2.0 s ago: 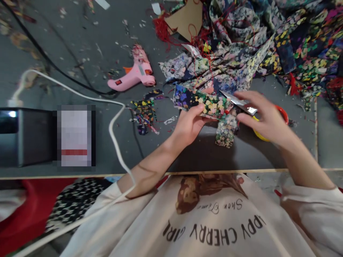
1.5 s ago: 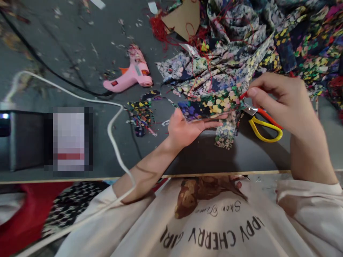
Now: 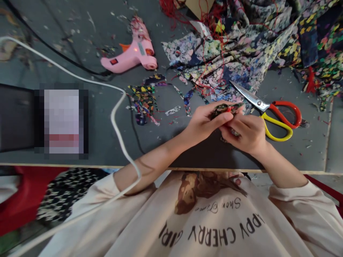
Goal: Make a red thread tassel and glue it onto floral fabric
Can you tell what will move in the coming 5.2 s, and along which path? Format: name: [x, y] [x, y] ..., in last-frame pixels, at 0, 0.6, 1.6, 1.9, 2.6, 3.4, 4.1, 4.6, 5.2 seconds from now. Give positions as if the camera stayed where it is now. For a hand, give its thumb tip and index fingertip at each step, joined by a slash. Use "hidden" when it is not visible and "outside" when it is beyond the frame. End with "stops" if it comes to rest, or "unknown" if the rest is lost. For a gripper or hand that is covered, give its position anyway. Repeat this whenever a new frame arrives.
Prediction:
scissors with red and yellow handles: [267, 109] [267, 109] [267, 109] [265, 110] [295, 127] [293, 129] [290, 132] [287, 134] [289, 131]
floral fabric piece with red tassel: [224, 111] [225, 115] [224, 116] [224, 114] [220, 115] [221, 119] stops
left hand: [240, 111]/[243, 113] [238, 117]/[235, 124] [234, 113]/[232, 126] [235, 114]/[234, 127] [226, 116]/[232, 123] [231, 121]/[229, 130] [230, 125]/[230, 132] [231, 126]/[232, 132] [229, 124]/[233, 129]
right hand: [225, 126]/[228, 131] [229, 100]/[234, 111] [267, 101]/[262, 97] [272, 125]/[267, 103] [280, 144]/[280, 124] [284, 146]/[276, 129] unknown

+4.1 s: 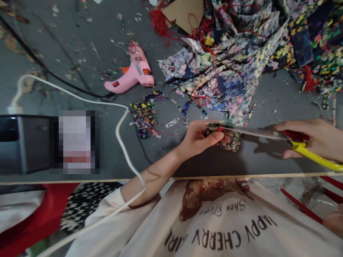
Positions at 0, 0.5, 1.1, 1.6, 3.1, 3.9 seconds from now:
scissors with red and yellow handles: [287, 138] [285, 140] [286, 137] [298, 135] hidden [278, 135]
floral fabric piece with red tassel: [216, 131] [216, 131] [215, 129] [213, 124] [219, 130] [219, 132]
left hand: [225, 136]/[228, 140] [226, 137]/[229, 140] [224, 135]/[231, 137] [219, 121]/[228, 128] [231, 132]/[231, 137] [232, 135]/[232, 141]

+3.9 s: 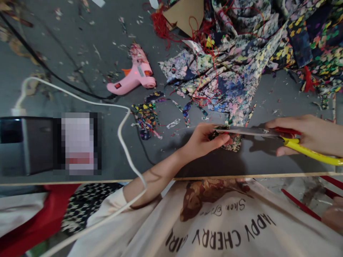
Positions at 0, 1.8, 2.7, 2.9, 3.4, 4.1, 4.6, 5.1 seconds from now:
scissors with red and yellow handles: [279, 135] [284, 136] [276, 119] [275, 116] [267, 108] stops
floral fabric piece with red tassel: [220, 132] [217, 133] [217, 133] [217, 132] [214, 128] [218, 127] stops
left hand: [233, 135]/[233, 141] [229, 138]/[234, 135] [231, 139]/[232, 140] [229, 136]/[233, 133] [223, 130]/[233, 116] [227, 133]/[229, 108] [232, 135]/[226, 114] [229, 130]/[227, 115]

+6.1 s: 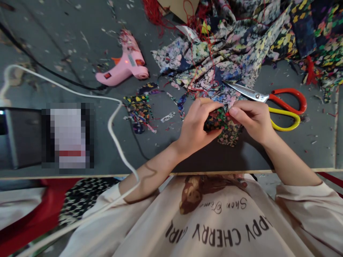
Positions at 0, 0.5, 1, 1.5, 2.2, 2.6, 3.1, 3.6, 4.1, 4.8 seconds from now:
left hand: [219, 123]/[223, 106] [219, 121]/[223, 105] [219, 122]/[226, 101] [218, 121]/[225, 99] stops
right hand: [227, 109]/[231, 122] [227, 114]/[225, 114] [227, 111]/[228, 116] [227, 114]/[223, 113] [229, 112]/[224, 114] [228, 113]/[223, 113] [227, 112]/[225, 116] [227, 114]/[223, 113] [225, 111]/[226, 116] [228, 111]/[227, 117]

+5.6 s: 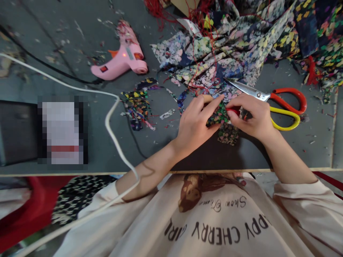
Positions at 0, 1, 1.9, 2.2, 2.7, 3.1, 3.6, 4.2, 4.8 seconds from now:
floral fabric piece with red tassel: [218, 116] [222, 116] [222, 116] [221, 116] [213, 110] [219, 115] [220, 125] stops
left hand: [215, 118]/[224, 96] [211, 117]/[222, 97] [212, 117]/[223, 98] [213, 117]/[224, 98] [225, 116]/[220, 93] [219, 110]/[219, 99] [229, 116]/[218, 112] [225, 113]/[216, 111] [226, 113]/[217, 108]
right hand: [229, 111]/[223, 111] [229, 105]/[225, 108] [229, 108]/[226, 113] [224, 109]/[226, 116] [220, 117]/[228, 123] [226, 107]/[225, 112] [224, 109]/[226, 115] [225, 105]/[226, 110] [225, 107]/[224, 107]

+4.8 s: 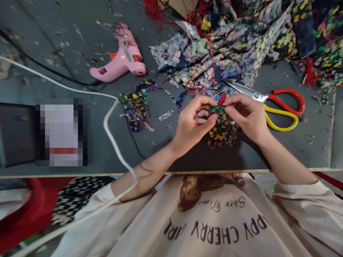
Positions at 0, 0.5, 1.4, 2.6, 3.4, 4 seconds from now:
left hand: [224, 114]/[215, 109] [224, 119]/[218, 114] [214, 114]/[214, 115] [216, 112]/[215, 111] [215, 110]/[212, 116] [214, 106]/[210, 114]
right hand: [223, 108]/[222, 108] [219, 110]/[222, 116] [220, 115]/[219, 119] [222, 108]/[221, 115] [224, 103]/[223, 115] [223, 105]/[225, 116]

